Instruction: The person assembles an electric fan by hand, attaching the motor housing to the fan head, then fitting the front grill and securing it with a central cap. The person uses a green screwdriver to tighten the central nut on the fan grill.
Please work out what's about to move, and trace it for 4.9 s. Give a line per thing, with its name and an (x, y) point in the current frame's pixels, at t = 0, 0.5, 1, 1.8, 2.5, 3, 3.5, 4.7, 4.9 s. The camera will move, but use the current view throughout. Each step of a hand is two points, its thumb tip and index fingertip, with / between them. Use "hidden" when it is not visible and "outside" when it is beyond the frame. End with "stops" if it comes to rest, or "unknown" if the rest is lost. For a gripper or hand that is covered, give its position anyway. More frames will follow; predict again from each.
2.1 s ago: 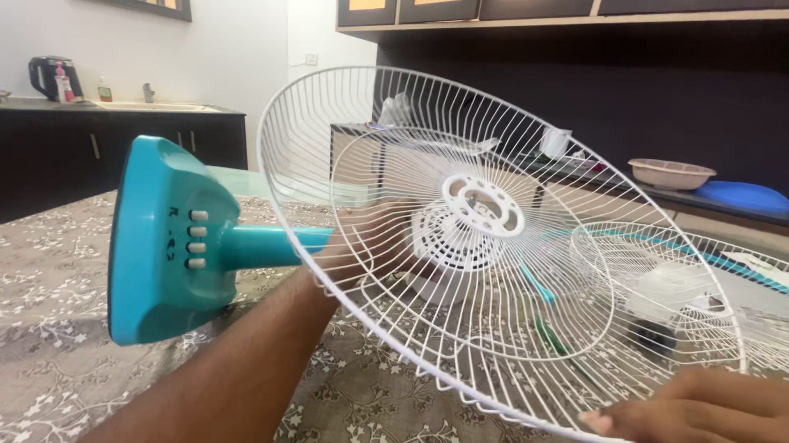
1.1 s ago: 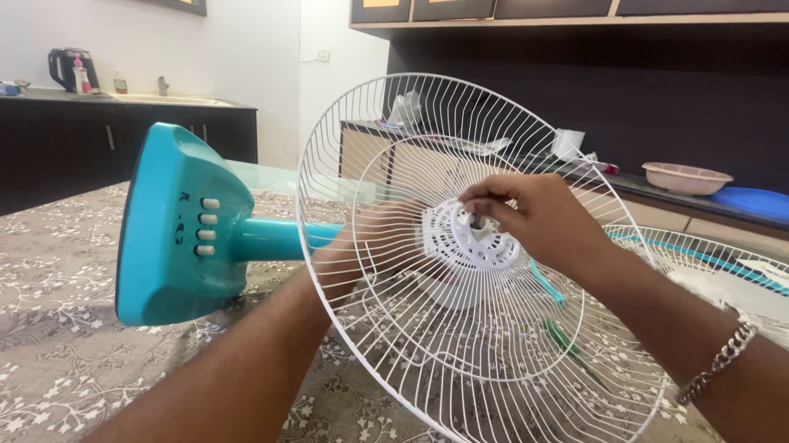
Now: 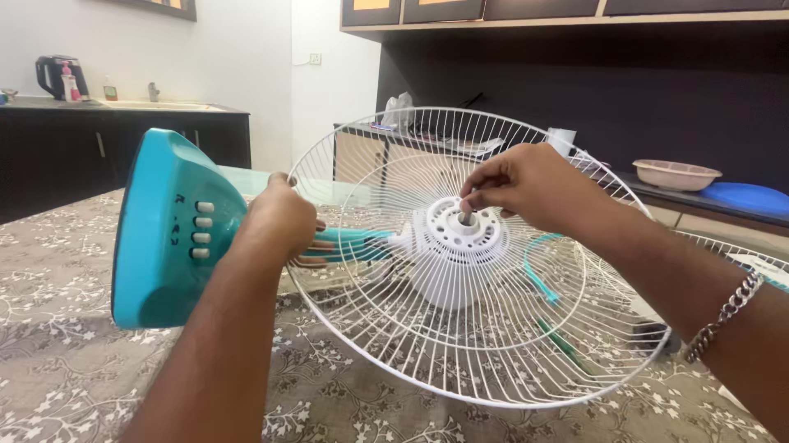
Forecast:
teal table fan body with white motor: (229, 234) (235, 240) (233, 235) (240, 241) (230, 246) stops
white plastic ring nut: (732, 396) (732, 396) (732, 396) (732, 396) (732, 396) (732, 396) (734, 391) (515, 173) (496, 196)
left hand: (298, 215)/(288, 191) (304, 228)/(286, 210) (303, 223)/(285, 193) (483, 229)/(475, 214) (482, 228)/(481, 223) (484, 226)/(479, 217) (480, 226)/(478, 216) (477, 248)/(469, 199) (476, 249)/(464, 186)
right hand: (471, 200)/(465, 196) (469, 206)/(467, 198) (472, 204)/(465, 196) (480, 197)/(488, 179) (577, 165)/(588, 143) (666, 199)/(659, 217) (720, 399)/(723, 375) (523, 163)/(505, 166) (500, 182)/(488, 186)

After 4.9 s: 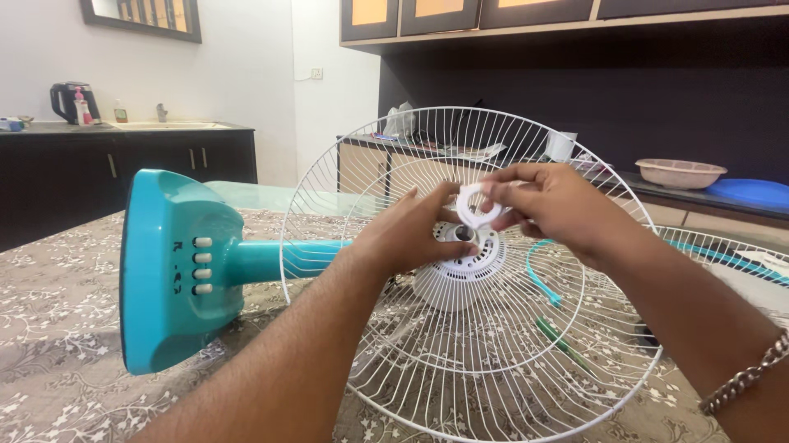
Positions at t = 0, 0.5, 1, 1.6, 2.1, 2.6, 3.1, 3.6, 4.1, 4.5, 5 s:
white plastic ring nut: (478, 204) (462, 233) stops
left hand: (473, 254)/(459, 193) (468, 267)/(465, 196) (467, 288)/(465, 195) (469, 286)/(463, 194) (470, 284)/(461, 199) (470, 283)/(460, 189) (472, 280)/(459, 183) stops
right hand: (492, 188)/(482, 192) (465, 261)/(472, 218) (469, 252)/(471, 215) (448, 252)/(469, 221) (453, 253)/(475, 199) (456, 246)/(479, 220) (469, 237)/(502, 229) (462, 230)/(491, 214) (448, 239)/(469, 202) (455, 244)/(482, 215) (445, 247)/(467, 205)

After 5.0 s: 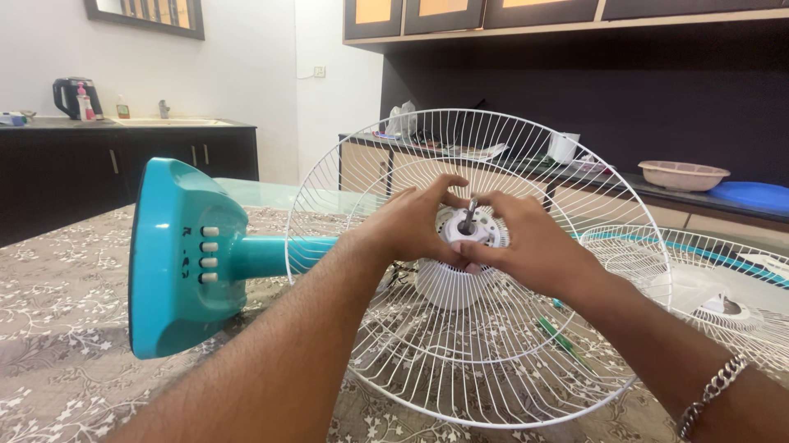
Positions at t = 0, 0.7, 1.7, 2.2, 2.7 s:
right hand: (450, 246)/(472, 204) (474, 247)/(490, 212) (466, 258)/(459, 218) (449, 248)/(480, 224) (471, 255)/(452, 217)

